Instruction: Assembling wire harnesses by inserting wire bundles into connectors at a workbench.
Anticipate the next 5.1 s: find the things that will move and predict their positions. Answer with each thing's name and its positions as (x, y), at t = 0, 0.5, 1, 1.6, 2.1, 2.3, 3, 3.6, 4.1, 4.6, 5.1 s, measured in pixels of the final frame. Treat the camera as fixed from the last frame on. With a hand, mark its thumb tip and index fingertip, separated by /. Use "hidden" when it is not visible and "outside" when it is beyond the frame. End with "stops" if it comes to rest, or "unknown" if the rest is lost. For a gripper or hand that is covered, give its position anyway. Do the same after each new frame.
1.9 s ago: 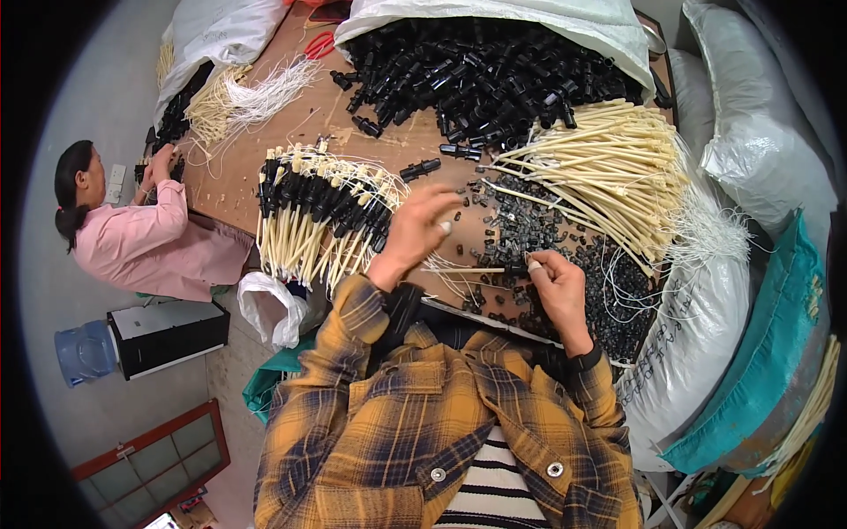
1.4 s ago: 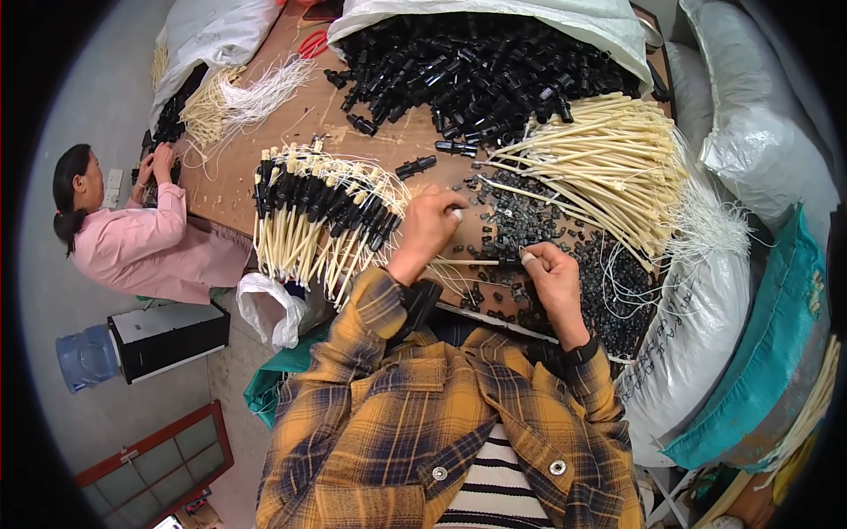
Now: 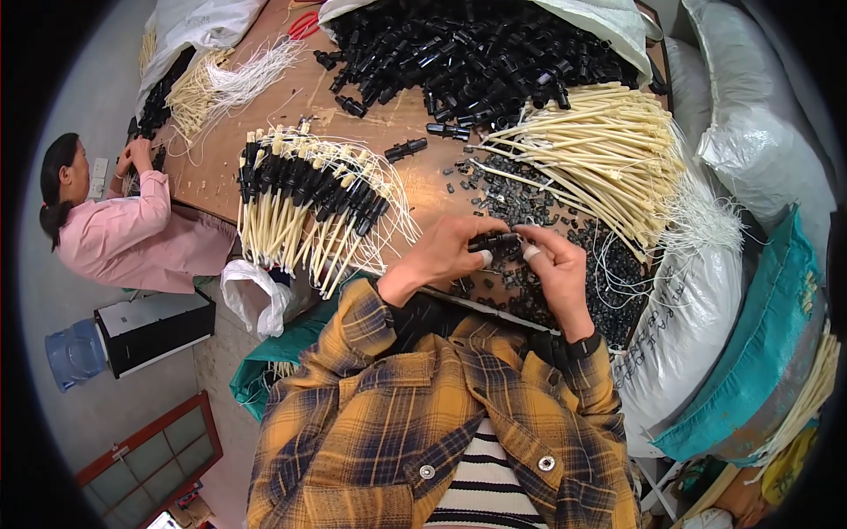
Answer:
black connector with cream wire harness: (494, 243) (483, 250) (300, 169) hidden hidden hidden hidden hidden hidden hidden hidden
black plastic connector: (405, 149) (405, 149) (405, 149) (452, 168) (486, 236) (449, 229) (438, 210) (457, 220) (466, 233) (468, 247) (463, 237)
cream sleeved wire bundle: hidden hidden hidden (549, 208) (555, 265) (498, 242) (451, 195) (477, 204) (478, 228) (472, 244) (475, 239)
left hand: (484, 258)/(504, 227) (465, 261)/(484, 237) (314, 173)/(298, 145) (439, 178)/(439, 164) (465, 235)/(487, 219) (449, 227)/(468, 215) (452, 224)/(453, 213) (470, 242)/(477, 225) (446, 238)/(465, 220) (463, 253)/(479, 228) (466, 245)/(471, 233)
right hand: (526, 243)/(519, 225) (487, 253)/(496, 240) (482, 238)/(483, 214) (569, 219)/(571, 211) (495, 241)/(497, 225) (528, 240)/(530, 221) (512, 263)/(520, 250) (477, 262)/(485, 240) (494, 243)/(494, 234) (484, 250)/(481, 239) (485, 243)/(486, 233)

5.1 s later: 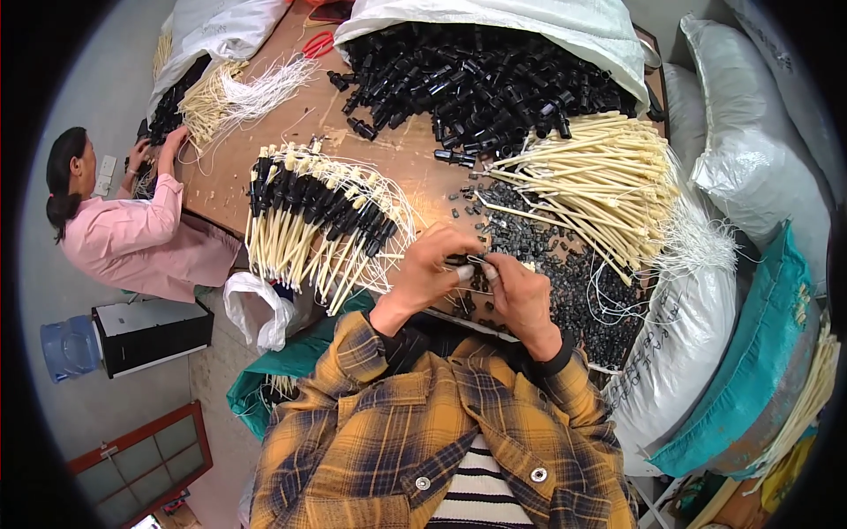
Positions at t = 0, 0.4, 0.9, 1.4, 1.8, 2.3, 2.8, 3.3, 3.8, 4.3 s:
black plastic connector: (466, 261) (476, 278) (482, 274) (487, 271) (499, 275) (491, 277) (346, 198) hidden hidden hidden
cream sleeved wire bundle: (476, 262) (458, 282) (475, 275) (493, 268) (496, 278) (406, 286) (318, 257) hidden hidden hidden
black plastic connector: (455, 157) (455, 157) (455, 157) (455, 157) (455, 157) (455, 157) (455, 157) (455, 158) (464, 219) (461, 252)
cream sleeved wire bundle: (537, 218) (537, 218) (537, 218) (537, 218) (537, 218) (537, 218) (537, 218) (537, 218) (513, 248) (509, 269)
left hand: (468, 268)/(473, 257) (453, 245)/(466, 235) (494, 263)/(509, 255) (481, 264)/(487, 250) (486, 280)/(506, 258) (474, 281)/(487, 266) (368, 220)/(353, 187) (454, 177)/(461, 160) (455, 233)/(475, 210) (461, 244)/(479, 244)
right hand: (486, 266)/(488, 256) (493, 271)/(491, 264) (505, 260)/(502, 258) (497, 263)/(498, 254) (530, 271)/(522, 261) (494, 278)/(498, 267) (491, 281)/(497, 265) (580, 247)/(585, 242) (528, 264)/(525, 248) (533, 282)/(541, 251)

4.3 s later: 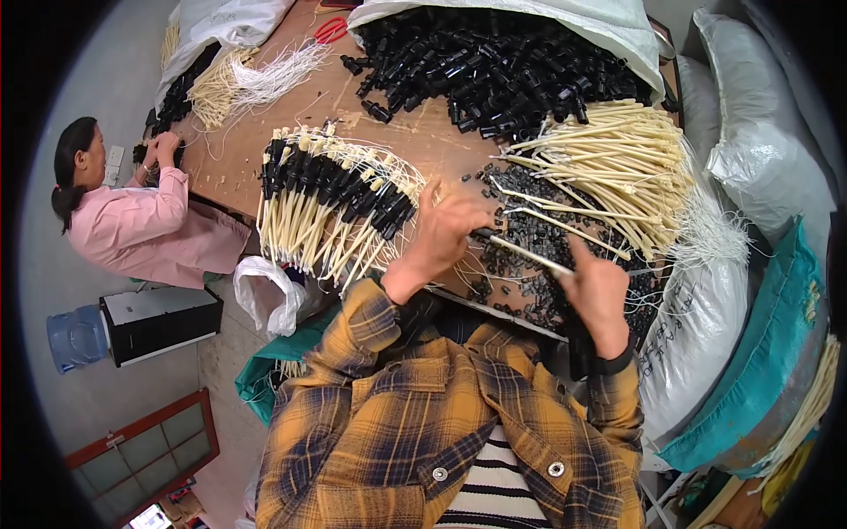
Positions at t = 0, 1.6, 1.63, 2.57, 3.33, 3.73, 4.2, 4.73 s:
black plastic connector: (480, 234) (494, 253) (494, 252) (513, 240) (499, 247) (489, 248) (398, 196) hidden
cream sleeved wire bundle: (527, 254) (417, 249) (417, 248) (430, 238) (514, 245) (395, 252) hidden hidden
left hand: (479, 227)/(498, 227) (485, 251)/(497, 239) (484, 249)/(493, 242) (515, 239)/(522, 223) (491, 253)/(509, 232) (470, 252)/(486, 237) (409, 189)/(405, 161) (456, 165)/(473, 143)
right hand: (551, 267)/(559, 236) (503, 260)/(503, 246) (503, 259)/(503, 244) (520, 242)/(514, 240) (530, 263)/(521, 242) (489, 256)/(499, 246) (510, 254)/(514, 228) (590, 237)/(593, 232)

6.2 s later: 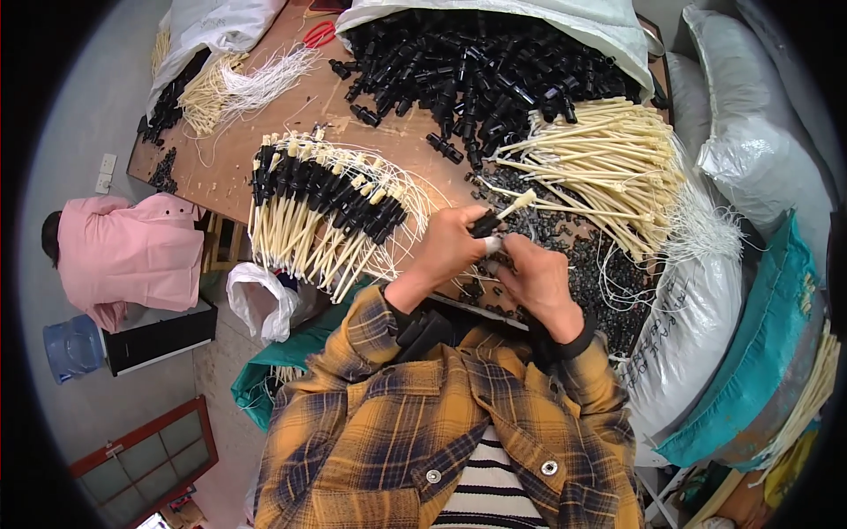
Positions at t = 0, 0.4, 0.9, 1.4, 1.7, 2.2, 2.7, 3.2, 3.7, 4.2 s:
black plastic connector: (484, 225) (477, 232) (484, 252) (493, 259) (506, 261) (508, 246) (505, 252) (490, 247) (426, 210) hidden
cream sleeved wire bundle: (504, 213) (493, 227) (408, 248) (469, 264) (480, 262) (552, 252) (416, 262) (513, 242) (451, 203) hidden
left hand: (495, 235)/(498, 224) (457, 240)/(478, 221) (468, 263)/(493, 242) (471, 216)/(479, 207) (456, 176)/(460, 166) (500, 246)/(507, 234) (496, 262)/(518, 238) (480, 255)/(496, 244) (420, 211)/(423, 202) (438, 150)/(446, 138)
right hand: (492, 264)/(499, 242) (510, 248)/(510, 238) (495, 262)/(492, 250) (508, 255)/(505, 249) (524, 254)/(523, 252) (515, 243)/(516, 234) (541, 252)/(531, 242) (523, 264)/(505, 241) (512, 239)/(514, 228) (587, 217)/(590, 211)

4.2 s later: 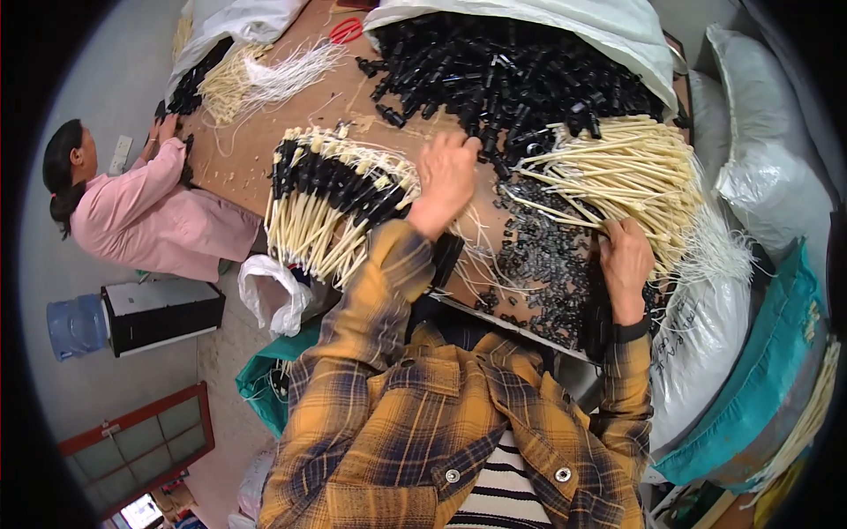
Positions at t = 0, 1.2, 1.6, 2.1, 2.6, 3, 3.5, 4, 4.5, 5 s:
black plastic connector: (463, 145) (542, 255) (498, 238) (504, 251) (509, 261) (520, 267) (519, 266) (518, 264) (514, 261) (470, 234)
cream sleeved wire bundle: (576, 221) (531, 269) (517, 228) (518, 246) (425, 252) (492, 265) (455, 255) (565, 270) (536, 259) (496, 226)
left hand: (463, 157)/(471, 146) (536, 270)/(547, 259) (505, 251)/(511, 234) (484, 251)/(505, 237) (501, 257)/(507, 250) (489, 208)/(492, 197) (534, 271)/(552, 266) (511, 254)/(519, 247) (508, 268)/(526, 249) (457, 234)/(465, 225)
right hand: (605, 234)/(608, 228) (557, 264)/(560, 259) (515, 270)/(523, 252) (525, 261)/(527, 254) (518, 268)/(519, 256) (534, 262)/(532, 258) (538, 262)/(531, 251) (528, 260)/(529, 253) (542, 275)/(533, 255) (509, 260)/(518, 239)

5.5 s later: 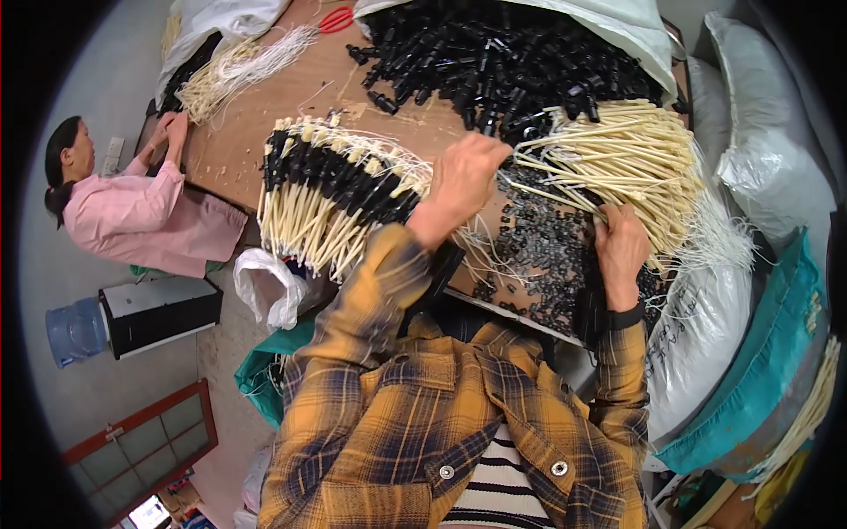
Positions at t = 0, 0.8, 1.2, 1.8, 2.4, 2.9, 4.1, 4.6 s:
black plastic connector: hidden (514, 235) (530, 249) (487, 222) (499, 228) (504, 226) (506, 240) (505, 239)
cream sleeved wire bundle: (576, 202) (584, 275) (551, 249) (508, 217) (521, 223) (530, 215) (416, 229) (520, 237)
left hand: (490, 164)/(508, 151) (492, 222)/(517, 223) (526, 251)/(539, 238) (473, 232)/(492, 212) (491, 238)/(508, 220) (501, 240)/(512, 220) (483, 240)/(504, 228) (487, 244)/(506, 228)
right hand: (601, 218)/(605, 210) (525, 246)/(521, 228) (552, 239)/(555, 233) (520, 245)/(522, 234) (521, 244)/(523, 237) (522, 249)/(521, 239) (526, 245)/(525, 241) (530, 245)/(531, 240)

